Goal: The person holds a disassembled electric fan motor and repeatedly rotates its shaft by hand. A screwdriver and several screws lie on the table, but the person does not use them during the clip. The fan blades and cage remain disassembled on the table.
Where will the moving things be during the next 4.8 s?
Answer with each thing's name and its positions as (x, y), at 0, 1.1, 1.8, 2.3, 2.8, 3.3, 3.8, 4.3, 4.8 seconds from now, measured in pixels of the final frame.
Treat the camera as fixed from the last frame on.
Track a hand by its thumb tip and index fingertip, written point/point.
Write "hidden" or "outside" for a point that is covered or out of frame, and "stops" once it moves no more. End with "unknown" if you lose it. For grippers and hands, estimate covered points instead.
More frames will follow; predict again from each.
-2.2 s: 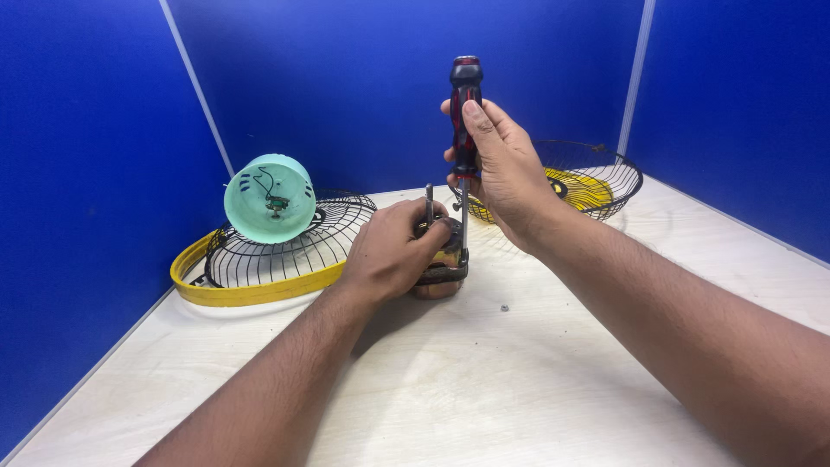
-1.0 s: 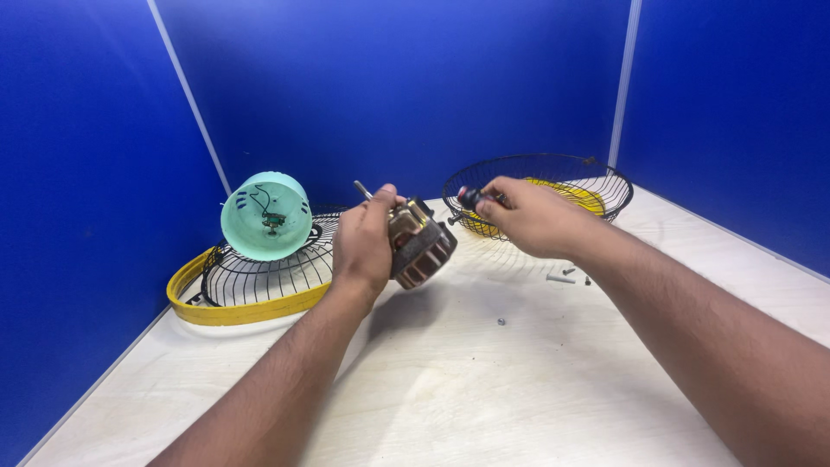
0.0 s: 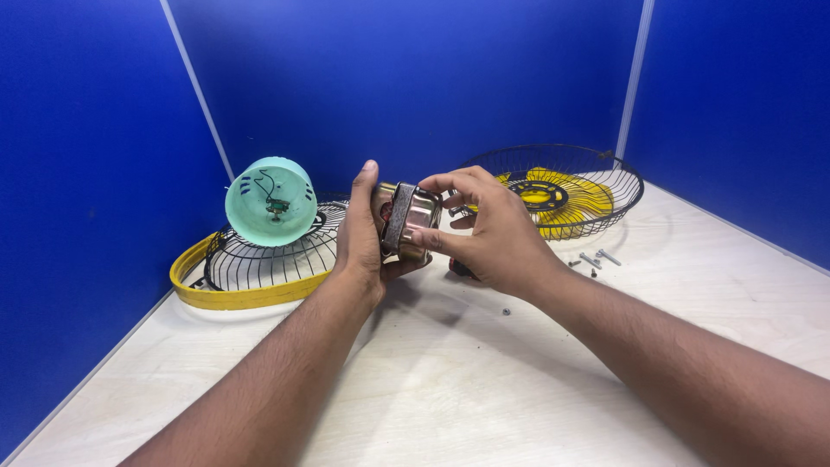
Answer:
metal fan motor with shaft: (405, 223) (420, 230) (427, 215) (416, 216) (421, 218) (423, 195) stops
left hand: (369, 167)/(409, 202) (410, 180)/(424, 208) (402, 171)/(420, 191) (393, 171)/(407, 191) (401, 164)/(413, 196) (441, 184)/(416, 186) stops
right hand: (411, 239)/(420, 192) (427, 213)/(445, 194) (426, 266)/(432, 182) (419, 255)/(428, 187) (421, 256)/(432, 190) (432, 230)/(448, 170) stops

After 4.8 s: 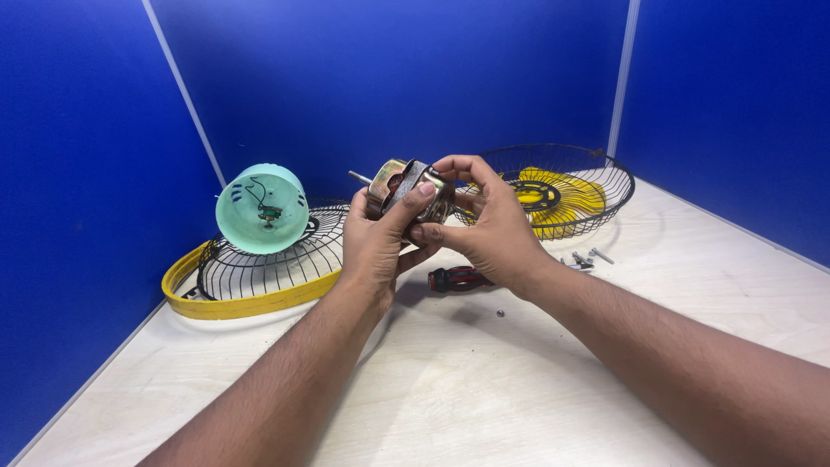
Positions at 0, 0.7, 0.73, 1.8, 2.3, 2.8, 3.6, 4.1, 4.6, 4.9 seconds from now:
metal fan motor with shaft: (410, 197) (409, 201) (409, 201) (407, 201) (409, 203) (418, 207) (404, 202) (404, 207) (418, 209) (431, 204)
left hand: (429, 189)/(403, 191) (428, 192)/(402, 194) (428, 192)/(402, 193) (429, 193)/(401, 195) (429, 195)/(403, 195) (439, 202)/(414, 197) (426, 194)/(397, 194) (425, 196)/(397, 195) (417, 184)/(406, 195) (411, 175)/(418, 202)
right hand: (417, 233)/(434, 171) (413, 236)/(432, 173) (413, 235)/(432, 173) (416, 239)/(435, 175) (413, 240)/(436, 183) (431, 228)/(447, 186) (420, 221)/(427, 182) (421, 239)/(442, 166) (406, 255)/(432, 179) (422, 238)/(439, 174)

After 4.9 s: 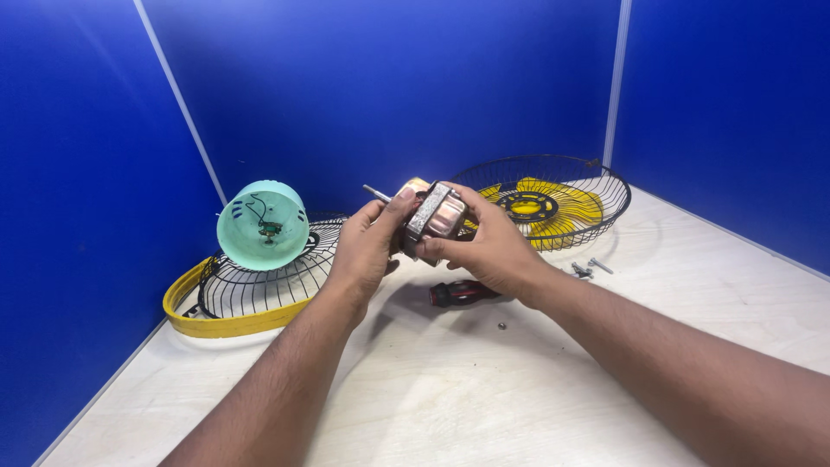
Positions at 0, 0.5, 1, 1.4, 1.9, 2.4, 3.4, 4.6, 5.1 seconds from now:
metal fan motor with shaft: (427, 218) (450, 206) (442, 211) (426, 240) (429, 236) (427, 228) (420, 236) (409, 231) (407, 229)
left hand: (405, 191)/(414, 216) (433, 212)/(399, 189) (421, 202)/(396, 193) (401, 207)/(416, 220) (404, 222)/(411, 198) (409, 219)/(406, 191) (440, 255)/(409, 211) (432, 239)/(413, 221) (431, 238)/(411, 219)
right hand: (418, 253)/(434, 188) (478, 175)/(438, 221) (462, 182)/(446, 198) (424, 281)/(428, 206) (425, 283)/(426, 203) (417, 279)/(433, 189) (424, 273)/(423, 198) (411, 256)/(427, 206) (412, 256)/(431, 203)

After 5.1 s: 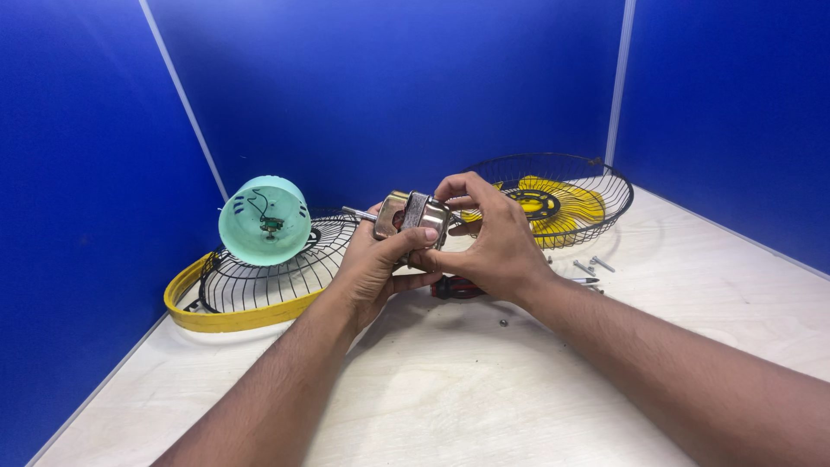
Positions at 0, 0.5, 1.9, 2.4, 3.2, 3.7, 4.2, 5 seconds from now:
left hand: (436, 234)/(415, 215) (436, 236)/(419, 221) (434, 234)/(421, 223) (433, 234)/(424, 227) (441, 244)/(416, 211) (442, 248)/(407, 204) (443, 246)/(406, 205) (430, 228)/(394, 199)
right hand: (416, 252)/(435, 199) (420, 251)/(435, 202) (414, 256)/(432, 202) (414, 254)/(434, 201) (438, 209)/(441, 215) (443, 206)/(443, 222) (449, 204)/(454, 212) (424, 209)/(425, 193)

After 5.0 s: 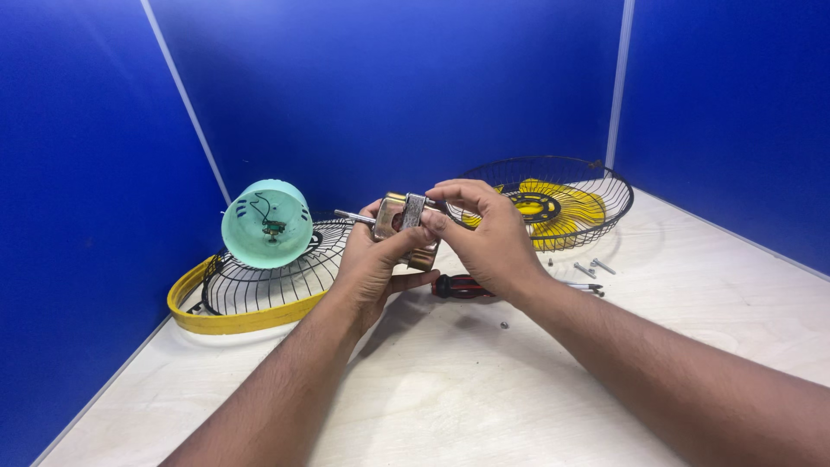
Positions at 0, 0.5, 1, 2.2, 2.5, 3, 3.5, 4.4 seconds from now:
metal fan motor with shaft: (407, 230) (407, 232) (410, 233) (416, 252) (420, 239) (417, 228) (441, 220) (440, 224)
left hand: (432, 232)/(396, 203) (429, 238)/(401, 206) (432, 253)/(395, 201) (412, 208)/(400, 257) (402, 196)/(410, 258) (382, 188)/(412, 236) (417, 197)/(417, 211) (407, 193)/(421, 247)
right hand: (426, 214)/(427, 198) (426, 221)/(427, 205) (451, 215)/(445, 187) (422, 272)/(447, 183) (399, 271)/(438, 187) (406, 264)/(426, 196) (467, 180)/(445, 228) (465, 175)/(440, 246)

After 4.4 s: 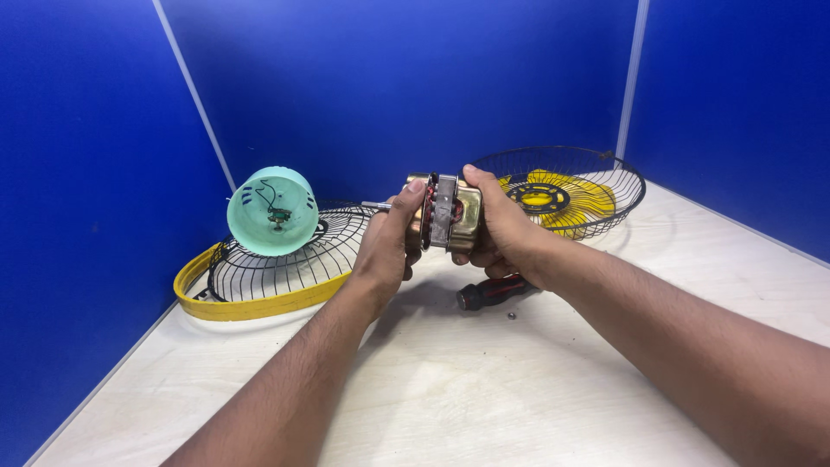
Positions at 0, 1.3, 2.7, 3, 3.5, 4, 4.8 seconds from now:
metal fan motor with shaft: (444, 213) (418, 245) (430, 250) stops
small metal screw: hidden hidden hidden hidden (554, 272) (523, 221) (435, 229)
left hand: (411, 180)/(424, 236) (443, 238)/(404, 223) (431, 251)/(420, 215) (434, 252)/(421, 216) (402, 217)/(421, 210) (405, 230)/(414, 217) (405, 221)/(418, 217)
right hand: (469, 163)/(443, 235) (431, 278)/(446, 215) (584, 248)/(588, 249) (559, 268)/(571, 264) (560, 275)/(564, 276) (521, 222)/(529, 234) (442, 233)/(436, 224)

